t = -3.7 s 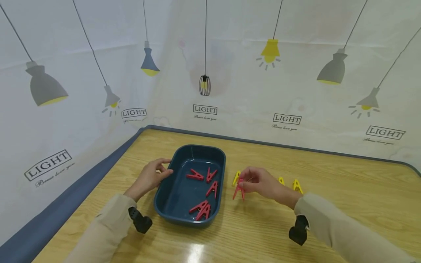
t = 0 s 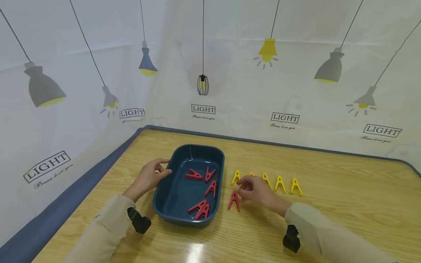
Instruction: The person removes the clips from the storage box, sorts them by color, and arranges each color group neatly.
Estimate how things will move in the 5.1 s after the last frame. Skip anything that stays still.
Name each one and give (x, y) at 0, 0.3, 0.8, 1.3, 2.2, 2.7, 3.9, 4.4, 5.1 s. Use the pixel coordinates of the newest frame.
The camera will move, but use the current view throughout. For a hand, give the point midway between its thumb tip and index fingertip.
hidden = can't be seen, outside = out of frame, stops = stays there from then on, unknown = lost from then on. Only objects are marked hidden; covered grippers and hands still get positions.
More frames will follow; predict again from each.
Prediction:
red clothespin: (199, 207) (199, 207) (199, 207) (199, 207) (197, 206) (195, 208) (187, 205) (185, 202) (185, 198)
right hand: (236, 185) (229, 179) (206, 183) (194, 191) (195, 199) (194, 201) (191, 200) (189, 199) (188, 194)

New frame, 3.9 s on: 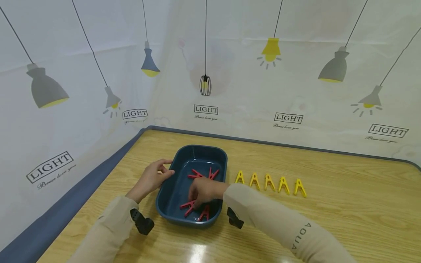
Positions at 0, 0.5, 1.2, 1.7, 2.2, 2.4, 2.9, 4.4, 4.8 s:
red clothespin: (189, 206) (188, 203) (188, 199) (196, 188) (222, 175) (232, 179) (250, 192) (253, 204) (253, 205)
right hand: (194, 201) (192, 200) (191, 195) (200, 182) (225, 169) (234, 170) (249, 181) (251, 192) (253, 194)

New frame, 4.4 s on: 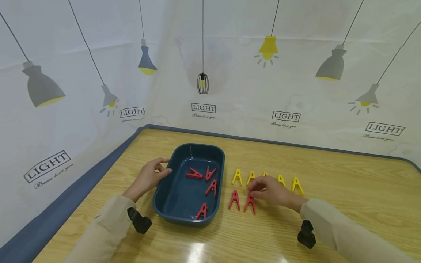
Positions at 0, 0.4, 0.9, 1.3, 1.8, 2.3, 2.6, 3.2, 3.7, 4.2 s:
right hand: (248, 190) (250, 192) (250, 193) (250, 193) (252, 188) (231, 183) (215, 183) (197, 188) (194, 199) (195, 203)

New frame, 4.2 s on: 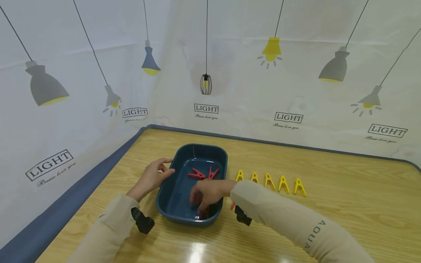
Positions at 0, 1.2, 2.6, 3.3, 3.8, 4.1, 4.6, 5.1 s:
red clothespin: (205, 213) (196, 211) (192, 208) (191, 210) (190, 210) (189, 210) (192, 207) (201, 196)
right hand: (197, 204) (192, 203) (195, 199) (193, 203) (192, 203) (191, 202) (193, 196) (204, 184)

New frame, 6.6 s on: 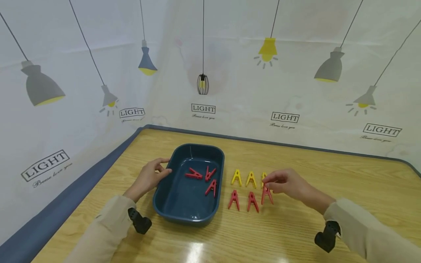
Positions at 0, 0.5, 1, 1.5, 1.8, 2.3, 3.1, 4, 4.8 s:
red clothespin: (266, 194) (270, 203) (268, 204) (268, 203) (268, 203) (267, 205) (268, 206) (268, 206) hidden
right hand: (262, 181) (265, 189) (263, 190) (263, 190) (263, 190) (264, 193) (265, 195) (231, 182) (198, 168)

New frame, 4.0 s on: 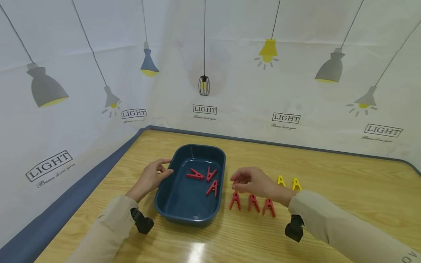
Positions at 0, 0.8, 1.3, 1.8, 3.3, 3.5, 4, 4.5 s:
red clothespin: (195, 175) (195, 175) (195, 175) (195, 175) (191, 183) (192, 183) (192, 181) (197, 184)
right hand: (232, 182) (199, 168) (195, 167) (194, 168) (192, 180) (194, 181) (194, 179) (201, 177)

